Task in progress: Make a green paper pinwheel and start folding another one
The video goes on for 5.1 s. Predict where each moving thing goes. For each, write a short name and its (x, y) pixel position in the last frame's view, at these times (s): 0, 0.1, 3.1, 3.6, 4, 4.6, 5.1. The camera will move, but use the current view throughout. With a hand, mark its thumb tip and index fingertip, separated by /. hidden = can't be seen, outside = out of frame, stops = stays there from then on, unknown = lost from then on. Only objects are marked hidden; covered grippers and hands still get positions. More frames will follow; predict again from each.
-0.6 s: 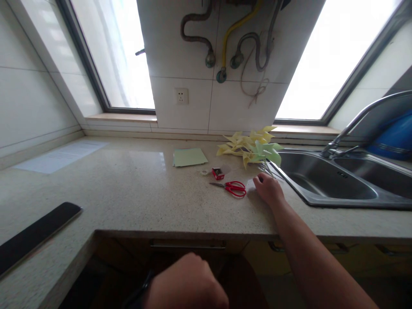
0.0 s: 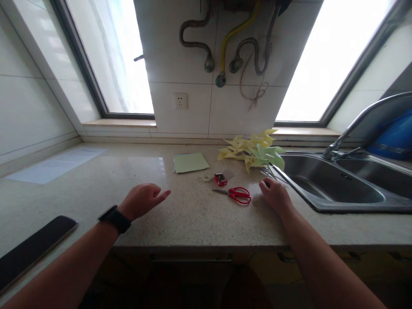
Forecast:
light green square paper sheet: (191, 161) (191, 161) (189, 162) (200, 163) (186, 206) (189, 209) (189, 209)
left hand: (170, 191)/(152, 201) (162, 186)/(151, 198) (153, 178)/(154, 174) stops
right hand: (258, 184)/(260, 180) (258, 183)/(261, 181) (191, 172)/(192, 166) (200, 165)/(200, 164) (186, 234)/(183, 225) (182, 175)/(182, 168) (184, 174)/(183, 168)

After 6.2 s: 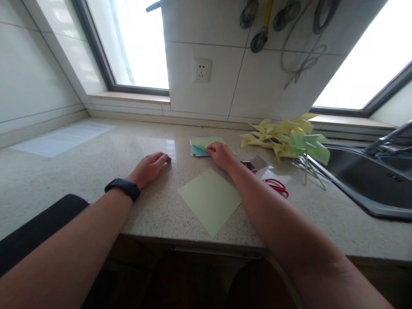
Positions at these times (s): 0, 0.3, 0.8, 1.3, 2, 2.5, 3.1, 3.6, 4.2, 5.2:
left hand: (170, 156)/(170, 162) (167, 156)/(171, 163) (168, 157)/(170, 163) (168, 158)/(171, 163) (168, 159)/(171, 163) (168, 159)/(171, 163) (168, 159)/(171, 163) (168, 160)/(171, 162) (168, 160)/(171, 163) (187, 159)/(189, 162)

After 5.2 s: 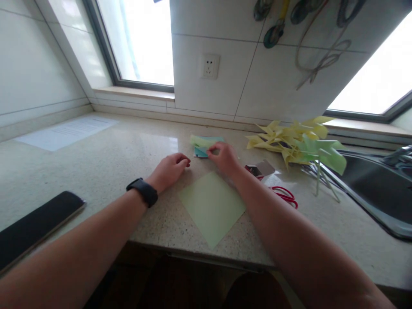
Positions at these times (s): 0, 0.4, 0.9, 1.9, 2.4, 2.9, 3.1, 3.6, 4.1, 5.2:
light green square paper sheet: (212, 204) (212, 204) (212, 204) (212, 204) (212, 204) (212, 204) (219, 213) (222, 220) (216, 208) (214, 208)
left hand: (189, 160)/(191, 164) (199, 145)/(201, 153) (197, 149)/(199, 151) (188, 144)/(186, 143) (188, 145)/(185, 142) unknown
right hand: (206, 152)/(208, 147) (205, 151)/(207, 152) (207, 150)/(208, 150) (205, 160)/(205, 153) (213, 149)/(212, 143) (230, 248)/(221, 226) (230, 259)/(225, 247) (242, 269)/(235, 260) (233, 274)/(226, 273) (233, 286)/(220, 266)

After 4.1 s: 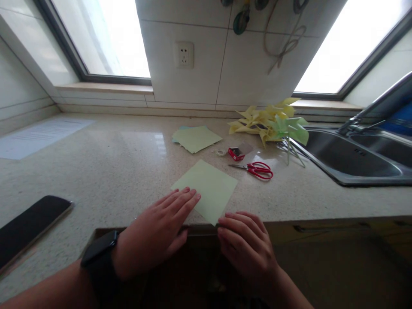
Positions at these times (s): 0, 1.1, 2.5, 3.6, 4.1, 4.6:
right hand: (224, 236)/(218, 234) (226, 245)/(213, 231) (224, 240)/(212, 227) (219, 231)/(215, 231) stops

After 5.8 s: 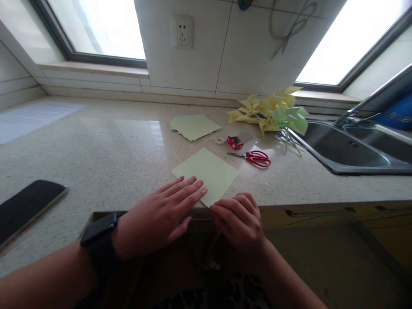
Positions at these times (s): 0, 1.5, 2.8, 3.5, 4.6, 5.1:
right hand: (215, 212)/(212, 210) (216, 216)/(209, 206) (217, 217)/(209, 205) (215, 213)/(207, 198) (212, 210)/(206, 190) (214, 212)/(209, 191)

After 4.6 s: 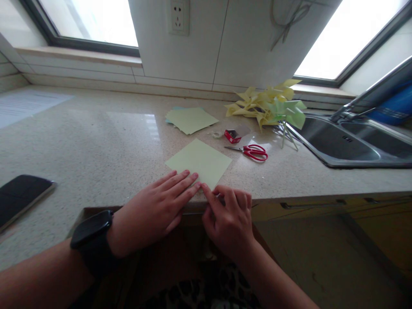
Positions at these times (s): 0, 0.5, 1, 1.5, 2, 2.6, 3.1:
right hand: (209, 204)/(202, 184) (211, 205)/(206, 185) (213, 208)/(207, 193) (212, 209)/(206, 197) (211, 208)/(205, 192) (211, 207)/(205, 197) (212, 207)/(205, 193)

